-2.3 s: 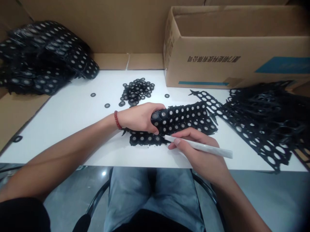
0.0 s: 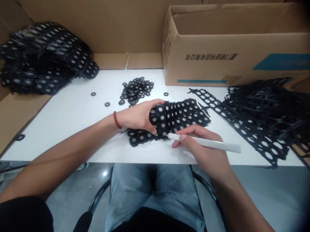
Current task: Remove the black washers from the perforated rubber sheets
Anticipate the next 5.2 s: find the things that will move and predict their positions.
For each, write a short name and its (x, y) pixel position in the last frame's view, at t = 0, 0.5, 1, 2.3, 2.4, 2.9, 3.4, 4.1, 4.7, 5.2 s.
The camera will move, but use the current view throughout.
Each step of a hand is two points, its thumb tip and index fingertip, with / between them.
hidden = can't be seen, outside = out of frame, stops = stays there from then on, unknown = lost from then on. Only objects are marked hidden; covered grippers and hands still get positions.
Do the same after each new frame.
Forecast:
white pen-shaped craft knife: (204, 142) (208, 144) (205, 143) (222, 142) (222, 142) (216, 142) (211, 142) (219, 143) (219, 143) (225, 145)
left hand: (159, 133)/(169, 105) (163, 135)/(168, 107) (164, 133)/(170, 120) (176, 125)/(164, 117) (177, 129)/(168, 116) (170, 131)/(172, 113) (174, 132)/(171, 114) (175, 132)/(175, 111) (174, 130)/(174, 108) (178, 131)/(177, 109)
right hand: (180, 135)/(178, 138) (185, 135)/(183, 137) (182, 136)/(178, 136) (197, 133)/(194, 135) (198, 133)/(195, 135) (193, 134)/(189, 136) (191, 135)/(186, 138) (193, 135)/(190, 136) (195, 135)/(191, 137) (198, 134)/(196, 135)

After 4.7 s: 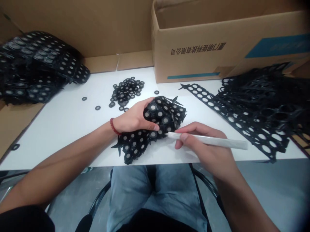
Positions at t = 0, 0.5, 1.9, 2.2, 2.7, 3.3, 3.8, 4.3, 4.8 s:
black perforated rubber sheet with washers: (153, 126) (152, 123) (152, 122) (151, 122) (149, 120) (154, 127) (157, 127) stops
white pen-shaped craft knife: (206, 140) (212, 142) (200, 142) (207, 139) (217, 140) (206, 138) (210, 140) (210, 140) (204, 140)
left hand: (161, 130)/(162, 107) (165, 131)/(165, 107) (164, 132)/(162, 110) (164, 129)/(162, 108) (149, 123)/(151, 120) (161, 128)/(156, 127) (162, 130)/(160, 128) (162, 133)/(160, 129) (163, 131)/(162, 126)
right hand: (182, 134)/(178, 136) (184, 133)/(183, 133) (177, 137)/(172, 139) (184, 132)/(180, 134) (192, 130)/(187, 133) (184, 132)/(179, 132) (183, 131)/(178, 131) (182, 132)/(178, 132) (179, 134)/(174, 135)

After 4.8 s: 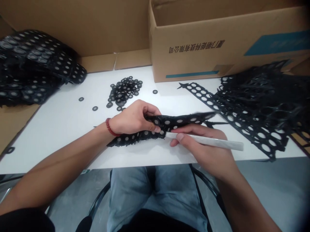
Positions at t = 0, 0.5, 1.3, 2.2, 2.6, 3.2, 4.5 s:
black perforated rubber sheet with washers: (156, 128) (156, 125) (160, 126) (160, 126) (157, 119) (160, 122) (158, 125)
white pen-shaped craft knife: (203, 140) (219, 137) (220, 140) (211, 141) (222, 139) (223, 138) (231, 140)
left hand: (162, 132)/(160, 127) (160, 132)/(170, 114) (169, 130)/(168, 123) (169, 132)/(166, 124) (166, 124)/(166, 116) (174, 127)/(169, 125) (171, 127)/(172, 116)
right hand: (177, 134)/(173, 136) (193, 127)/(188, 126) (192, 130)/(188, 132) (186, 134)/(182, 137) (193, 129)/(188, 131) (196, 128)/(191, 128) (202, 128)/(196, 129)

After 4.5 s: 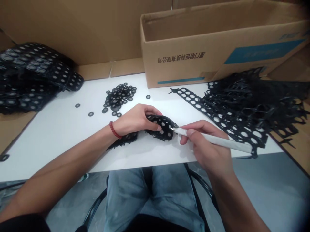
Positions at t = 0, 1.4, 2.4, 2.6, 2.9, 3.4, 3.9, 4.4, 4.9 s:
black perforated rubber sheet with washers: (150, 128) (150, 125) (147, 121) (147, 120) (152, 126) (148, 124) (148, 127) stops
white pen-shaped craft knife: (212, 139) (208, 142) (215, 138) (216, 139) (209, 143) (222, 145) (214, 145) (214, 146) (210, 139)
left hand: (161, 129)/(163, 120) (164, 131)/(162, 123) (159, 124)/(158, 119) (159, 123)/(158, 118) (174, 133)/(172, 123) (169, 126)/(163, 123) (169, 130)/(165, 124) (169, 130)/(166, 123) (170, 130)/(167, 120)
right hand: (188, 129)/(183, 130) (184, 132)/(180, 132) (194, 127)/(189, 126) (195, 121)/(187, 116) (175, 129)/(177, 128) (196, 132)/(194, 123) (188, 136)/(189, 133) (187, 136)/(187, 133) (186, 134)/(185, 135)

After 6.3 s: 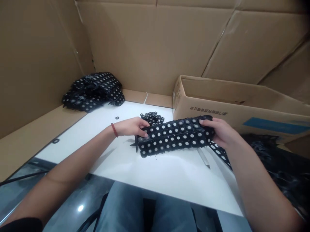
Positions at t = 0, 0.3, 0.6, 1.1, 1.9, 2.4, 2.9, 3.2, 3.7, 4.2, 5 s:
black perforated rubber sheet with washers: (174, 136) (173, 139) (167, 145) (168, 151) (168, 147) (170, 153) (166, 154) (166, 157) (163, 155) (165, 154) (166, 155)
left hand: (150, 137)/(149, 136) (156, 129)/(154, 125) (166, 137)/(165, 130) (164, 137)/(163, 132) (156, 124)/(159, 121) (165, 139)/(166, 139) (159, 127)/(162, 129) (162, 137)/(165, 140) (162, 131)/(164, 137) (157, 126)/(161, 122) (162, 135)/(169, 136)
right hand: (197, 122)/(199, 122) (192, 141)/(179, 132) (168, 137)/(163, 126) (167, 134)/(165, 138) (168, 130)/(168, 135) (168, 138)/(170, 143) (166, 136)/(168, 143) (165, 136)/(164, 143) (164, 137)/(159, 137) (166, 132)/(167, 143) (163, 135)/(165, 138)

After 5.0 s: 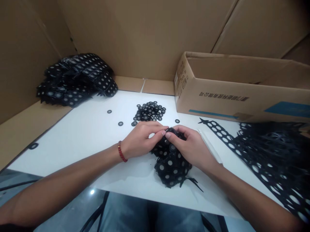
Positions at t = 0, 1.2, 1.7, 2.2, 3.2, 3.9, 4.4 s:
black perforated rubber sheet with washers: (170, 158) (166, 162) (164, 155) (170, 159) (171, 155) (166, 151) (174, 157)
left hand: (164, 132)/(173, 133) (161, 127)/(160, 137) (154, 119)/(156, 115) (164, 136)/(169, 133) (167, 139)/(168, 135) (146, 113)/(146, 124) (162, 128)/(163, 123)
right hand: (166, 132)/(168, 135) (164, 135)/(162, 135) (165, 139)/(163, 138) (169, 138)/(163, 138) (170, 138)/(166, 140) (170, 136)/(173, 143) (172, 137)/(169, 140)

